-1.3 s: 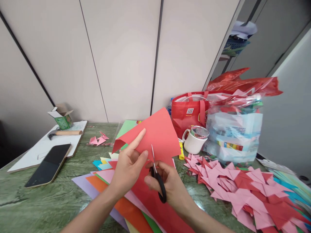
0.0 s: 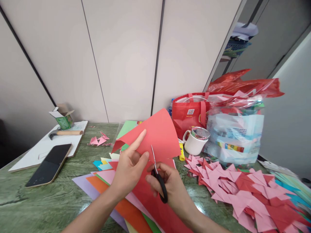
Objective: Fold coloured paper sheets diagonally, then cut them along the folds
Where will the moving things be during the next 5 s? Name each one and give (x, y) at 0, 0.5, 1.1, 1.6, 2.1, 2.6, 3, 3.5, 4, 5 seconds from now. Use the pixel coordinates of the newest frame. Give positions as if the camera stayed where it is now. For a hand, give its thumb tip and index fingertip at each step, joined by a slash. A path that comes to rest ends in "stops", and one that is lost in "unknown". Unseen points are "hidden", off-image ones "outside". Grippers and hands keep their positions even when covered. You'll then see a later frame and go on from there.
red paper sheet: (152, 135) (153, 135) (157, 141) (157, 141) (157, 141) (157, 142) (157, 142) (158, 143) (140, 127) (150, 131)
black-handled scissors: (157, 173) (157, 173) (159, 175) (159, 175) (159, 175) (160, 174) (160, 175) (161, 174) (156, 174) (164, 173)
left hand: (149, 151)/(141, 132) (150, 151)/(142, 132) (151, 151)/(148, 136) (151, 152)/(146, 137) (151, 151)/(147, 136) (153, 153)/(150, 136) (153, 152)/(148, 135) (149, 148)/(142, 131) (139, 141)/(130, 126) (148, 151)/(139, 131)
right hand: (142, 178)/(148, 174) (142, 179)/(148, 173) (143, 179)/(157, 185) (142, 180)/(155, 184) (142, 179)/(155, 184) (144, 178)/(158, 186) (145, 176)/(154, 188) (145, 175)/(155, 188) (143, 184)/(148, 173) (147, 179)/(146, 162)

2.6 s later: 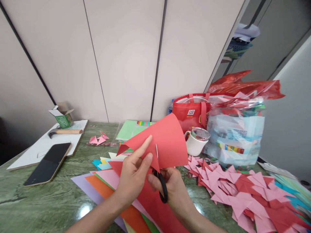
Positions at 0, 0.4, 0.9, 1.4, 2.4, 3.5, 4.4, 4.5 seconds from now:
red paper sheet: (157, 142) (157, 142) (158, 143) (140, 127) (151, 131) stops
black-handled scissors: (160, 175) (160, 175) (161, 175) (156, 174) (164, 174) (167, 172) stops
left hand: (153, 153)/(150, 136) (153, 152)/(149, 135) (149, 148)/(143, 131) (139, 141)/(130, 125) (148, 151)/(139, 131) (151, 154)/(141, 134) stops
right hand: (143, 179)/(157, 186) (144, 176)/(154, 188) (144, 175)/(155, 189) (142, 185)/(148, 174) (146, 180)/(146, 162) (148, 174)/(152, 169) (145, 175)/(156, 174) (145, 177)/(155, 175)

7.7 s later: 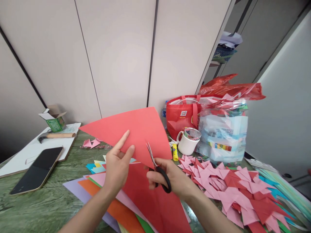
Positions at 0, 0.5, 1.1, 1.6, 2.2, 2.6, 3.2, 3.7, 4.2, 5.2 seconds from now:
red paper sheet: (137, 132) (155, 166) stops
black-handled scissors: (157, 168) (168, 176) (149, 180) (148, 181) (148, 182) (148, 181) (146, 188) (148, 193) (149, 185) (149, 187)
left hand: (135, 145)/(126, 133) (139, 147)/(142, 151) (149, 156)/(147, 168) (148, 158)/(148, 169) (149, 160)/(148, 167) (148, 158)/(148, 168) (146, 154)/(145, 172) (144, 154)/(144, 175) (144, 153)/(148, 166) (138, 149)/(142, 159)
right hand: (146, 176)/(149, 173) (184, 179)/(155, 183) (158, 184)/(140, 188) (158, 184)/(141, 189) (158, 184)/(141, 189) (159, 186)/(140, 190) (144, 197)/(140, 194) (138, 223)/(140, 199) (155, 218)/(133, 188) (158, 221)/(133, 193)

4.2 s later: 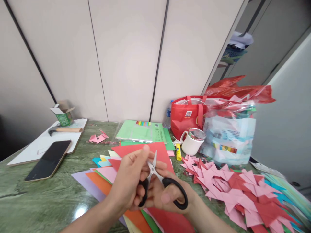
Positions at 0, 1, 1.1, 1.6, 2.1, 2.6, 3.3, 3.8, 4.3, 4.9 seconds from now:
red paper sheet: (161, 157) (161, 157) (161, 157) (161, 157) (161, 157) (161, 157) (161, 157) (153, 179) (152, 173) (180, 147)
black-handled scissors: (156, 177) (156, 179) (156, 179) (160, 168) (164, 164) (166, 163) (165, 158) (169, 155) (171, 146) (204, 138)
left hand: (152, 148)/(154, 160) (146, 143)/(149, 153) (144, 142)/(143, 149) (143, 139)/(142, 148) (160, 155)/(142, 174) (160, 157)/(148, 174) (144, 152)/(144, 156) (141, 162)/(137, 166) (134, 157)/(130, 160) (152, 150)/(150, 146)
right hand: (162, 206)/(141, 179) (165, 209)/(140, 184) (165, 207)/(140, 182) (168, 182)/(149, 157) (173, 179)/(156, 151) (177, 176)/(158, 146) (168, 161)/(165, 155) (170, 156)/(166, 151) (169, 148)/(167, 143) (191, 138)/(196, 133)

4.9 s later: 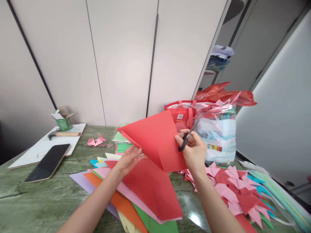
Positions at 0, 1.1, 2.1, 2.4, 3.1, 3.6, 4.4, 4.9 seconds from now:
red paper sheet: (155, 139) (130, 121) (137, 120) (136, 119) (133, 118) (143, 122) (140, 119) (139, 118)
black-handled scissors: (187, 137) (153, 154) (157, 152) (161, 149) (150, 165) (157, 156) (158, 155) (159, 152)
left hand: (144, 149)/(143, 147) (126, 126)/(126, 125) (132, 129)/(131, 126) (139, 139)/(137, 135) (127, 126)/(123, 118) (138, 138)/(134, 131) (139, 139)/(137, 135) (141, 142)/(138, 137)
right hand: (176, 136)/(180, 133) (149, 161)/(141, 149) (145, 153)/(152, 150) (150, 149)/(155, 146) (140, 174)/(133, 160) (142, 159)/(140, 146) (143, 166)/(142, 148) (146, 160)/(143, 146)

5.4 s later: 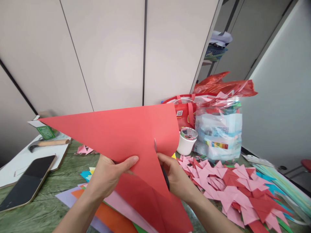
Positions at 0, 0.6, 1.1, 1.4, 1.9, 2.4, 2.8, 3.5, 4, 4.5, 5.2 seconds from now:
red paper sheet: (130, 137) (130, 137) (130, 137) (130, 138) (129, 139) (126, 142) (127, 142) (128, 142) (130, 144) stops
black-handled scissors: (162, 166) (160, 162) (158, 159) (158, 159) (157, 158) (161, 166) (160, 162) (157, 158) (157, 155) stops
left hand: (139, 156)/(135, 148) (138, 156)/(134, 151) (139, 156)/(134, 151) (139, 156)/(135, 151) (128, 148)/(124, 131) (131, 150)/(126, 138) (133, 149)/(126, 135) (132, 148)/(126, 134) (133, 151)/(128, 137) stops

